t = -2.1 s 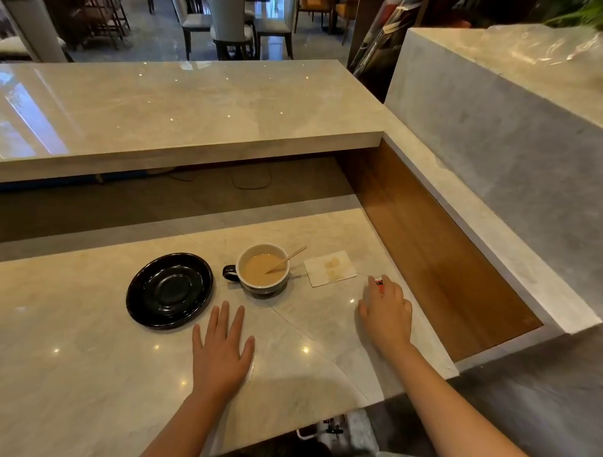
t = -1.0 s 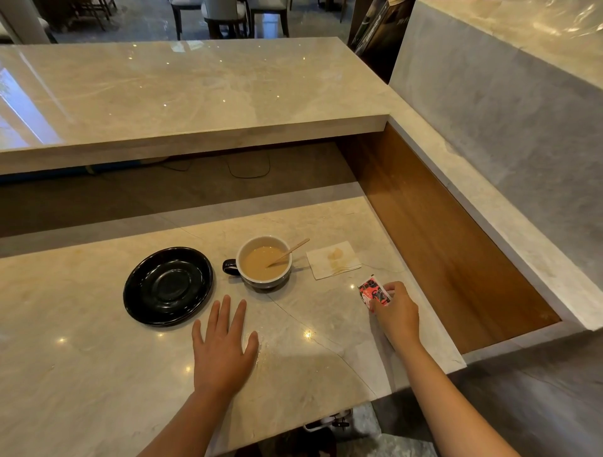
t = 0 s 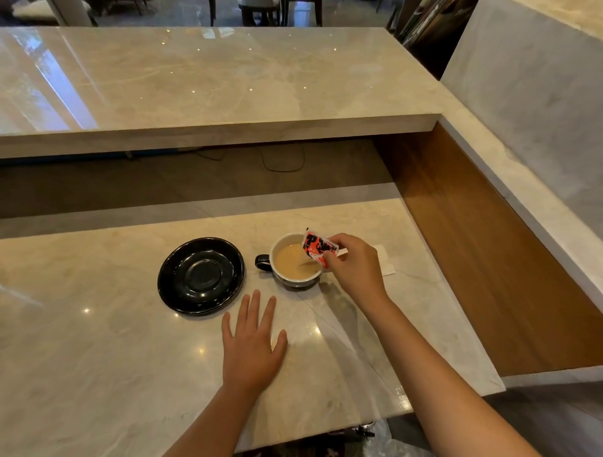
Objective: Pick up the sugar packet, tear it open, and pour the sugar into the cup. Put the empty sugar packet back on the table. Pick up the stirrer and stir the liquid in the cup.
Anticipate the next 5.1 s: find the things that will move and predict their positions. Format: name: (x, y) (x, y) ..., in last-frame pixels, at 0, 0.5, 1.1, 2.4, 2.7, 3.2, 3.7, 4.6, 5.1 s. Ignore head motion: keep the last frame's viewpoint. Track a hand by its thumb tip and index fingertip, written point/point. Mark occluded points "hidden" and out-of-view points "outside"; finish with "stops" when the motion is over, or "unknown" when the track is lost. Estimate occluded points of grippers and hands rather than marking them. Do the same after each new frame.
red and black sugar packet: (319, 249) (334, 243) (381, 269) (425, 292) stops
wooden stirrer: (310, 261) (310, 261) (310, 261) (310, 261) (310, 261) (310, 261) (317, 255) (319, 264) (315, 243)
right hand: (327, 252)/(323, 246) (337, 252)/(337, 248) (385, 282)/(386, 275) (412, 322)/(422, 293) (411, 318)/(421, 289) (352, 263)/(359, 235) (335, 248)/(335, 247) (338, 258)/(331, 253) (336, 239)/(329, 235)

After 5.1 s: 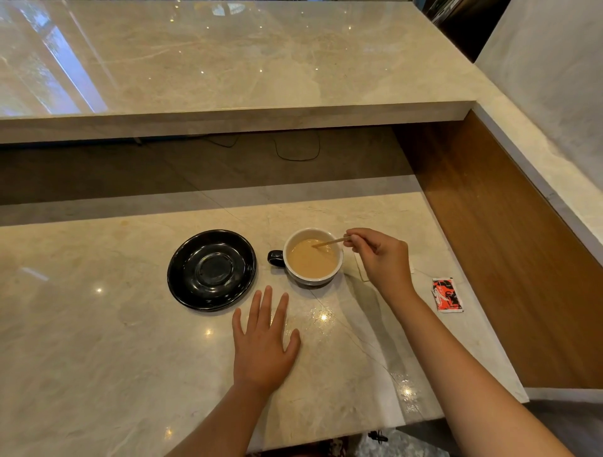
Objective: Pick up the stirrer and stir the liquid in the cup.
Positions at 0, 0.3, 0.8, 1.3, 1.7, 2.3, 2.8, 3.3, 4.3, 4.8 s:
wooden stirrer: (333, 241) (346, 253) (319, 252) (344, 256) (322, 269) (345, 255) (318, 260) (340, 252) (368, 259) (405, 254)
right hand: (355, 237)/(347, 232) (363, 251)/(357, 247) (338, 251)/(330, 243) (358, 252)/(351, 251) (338, 268)/(331, 262) (359, 256)/(353, 253) (335, 260)/(329, 252) (353, 251)/(348, 249) (411, 255)/(404, 250) (432, 269)/(428, 259)

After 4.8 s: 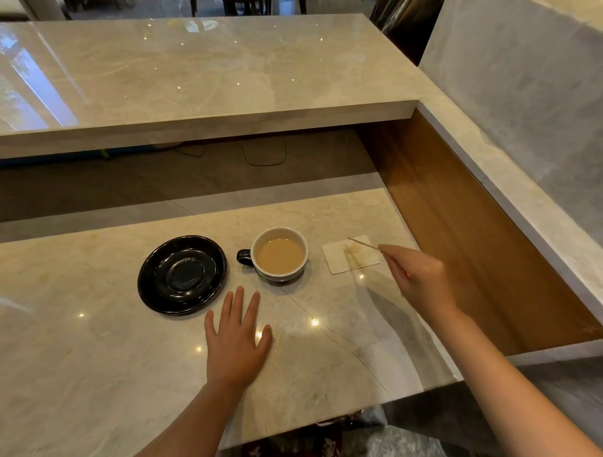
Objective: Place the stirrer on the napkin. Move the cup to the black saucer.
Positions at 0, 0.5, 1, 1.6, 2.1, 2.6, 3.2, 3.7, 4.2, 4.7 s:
wooden stirrer: (366, 244) (362, 270) (356, 260) stops
black cup with white interior: (280, 254) (280, 254) (280, 254) (280, 254) (276, 255) (273, 253) (192, 249) (173, 261) stops
right hand: (387, 255)/(383, 246) (382, 312)/(376, 293) (374, 320)/(370, 307) (301, 278)/(305, 242) (271, 284)/(262, 231) (269, 281)/(257, 229) (192, 279)/(173, 225) (174, 290)/(156, 240) (185, 290)/(157, 239) (177, 294)/(156, 238)

